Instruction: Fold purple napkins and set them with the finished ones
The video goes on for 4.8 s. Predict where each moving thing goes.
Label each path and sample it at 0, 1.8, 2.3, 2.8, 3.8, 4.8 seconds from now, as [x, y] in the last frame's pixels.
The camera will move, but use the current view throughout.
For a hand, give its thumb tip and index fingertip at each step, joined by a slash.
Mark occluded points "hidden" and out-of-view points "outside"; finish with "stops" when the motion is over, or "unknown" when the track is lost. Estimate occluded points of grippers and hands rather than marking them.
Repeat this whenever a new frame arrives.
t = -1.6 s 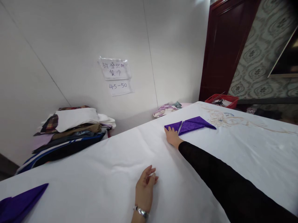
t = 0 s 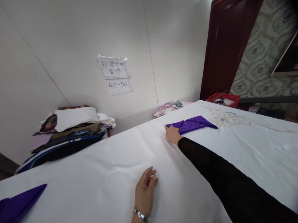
purple napkin folded into a triangle: [176, 126] [176, 134] [176, 134] [175, 128] stops
left hand: [156, 176]/[153, 168] outside [124, 222]/[129, 209] [176, 143]/[175, 137] [175, 140]/[176, 136] [175, 138]/[176, 140]
right hand: [167, 132]/[166, 125] outside [187, 150]/[183, 143] [179, 136]/[175, 136] [178, 139]/[176, 139] [173, 127]/[176, 126]

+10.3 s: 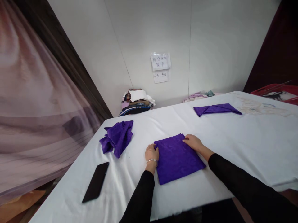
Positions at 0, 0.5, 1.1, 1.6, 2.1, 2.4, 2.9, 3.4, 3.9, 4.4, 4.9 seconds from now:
purple patterned napkin: [177, 158] [177, 159] [179, 167] [179, 164] [172, 162] [175, 129] [164, 154] [176, 160] [180, 161] [192, 157] [197, 163]
left hand: [157, 148]/[156, 145] [156, 154]/[154, 156] [154, 171]/[155, 169] [159, 171]/[159, 169] [147, 155]/[144, 157] [120, 147]/[118, 146] [127, 177]/[128, 176] [146, 200]/[144, 204] [148, 197]/[147, 197] [185, 169]/[186, 166] [172, 179]/[184, 172]
right hand: [184, 140]/[185, 140] [192, 153]/[193, 153] [166, 169]/[163, 167] [162, 173]/[162, 174] [181, 138]/[182, 140] [251, 125]/[246, 122] [218, 160]/[217, 163] [235, 163]/[235, 163] [234, 161]/[236, 151] [181, 174]/[176, 168] [202, 198]/[202, 203]

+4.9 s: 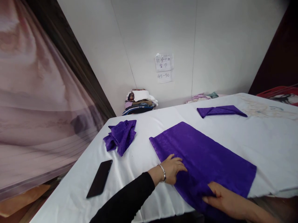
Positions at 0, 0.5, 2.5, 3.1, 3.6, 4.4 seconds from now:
purple patterned napkin: [200, 164] [200, 165] [185, 172] [181, 155] stops
left hand: [175, 179]/[187, 173] [159, 172]/[160, 170] [144, 203]/[142, 203] [148, 146]/[146, 147] [144, 143]/[144, 149] [144, 145]/[141, 145]
right hand: [206, 200]/[205, 205] [236, 176]/[229, 175] [247, 171]/[243, 169] [204, 137]/[202, 136] [203, 133]/[201, 132] [204, 133]/[204, 127]

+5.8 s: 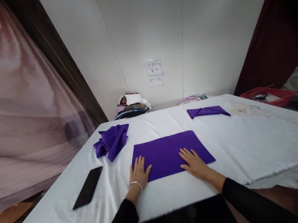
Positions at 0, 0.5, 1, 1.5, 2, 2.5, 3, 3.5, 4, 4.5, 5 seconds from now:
left hand: [150, 166]/[144, 158] [143, 167]/[137, 159] [142, 167]/[137, 159] [142, 168]/[138, 160] [133, 159]/[132, 158] [133, 164]/[133, 166] [132, 171]/[131, 169] [133, 167]/[134, 161] [133, 168]/[131, 164] [131, 177]/[128, 171] [146, 162]/[143, 155]
right hand: [182, 165]/[178, 153] [191, 134]/[192, 128] [190, 134]/[188, 134] [191, 135]/[188, 135] [196, 137]/[193, 131] [200, 146]/[197, 139] [206, 151]/[205, 144] [209, 153]/[207, 146] [209, 153]/[208, 146] [213, 157]/[211, 149] [187, 151]/[184, 143]

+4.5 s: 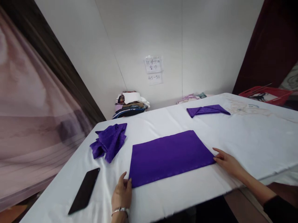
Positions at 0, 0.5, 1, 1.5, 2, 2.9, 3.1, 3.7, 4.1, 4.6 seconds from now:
left hand: [130, 179]/[127, 173] [145, 163]/[142, 156] [139, 163]/[132, 156] [158, 147]/[152, 141] [143, 148]/[136, 143] [154, 153]/[147, 144] [156, 162]/[149, 152] [146, 165]/[140, 156] [145, 165]/[142, 157] [168, 164]/[159, 154]
right hand: [214, 158]/[211, 149] [188, 152]/[184, 143] [189, 150]/[189, 141] [163, 148]/[163, 138] [180, 136]/[183, 130] [194, 147]/[194, 138] [194, 147]/[195, 138] [168, 165]/[168, 152] unknown

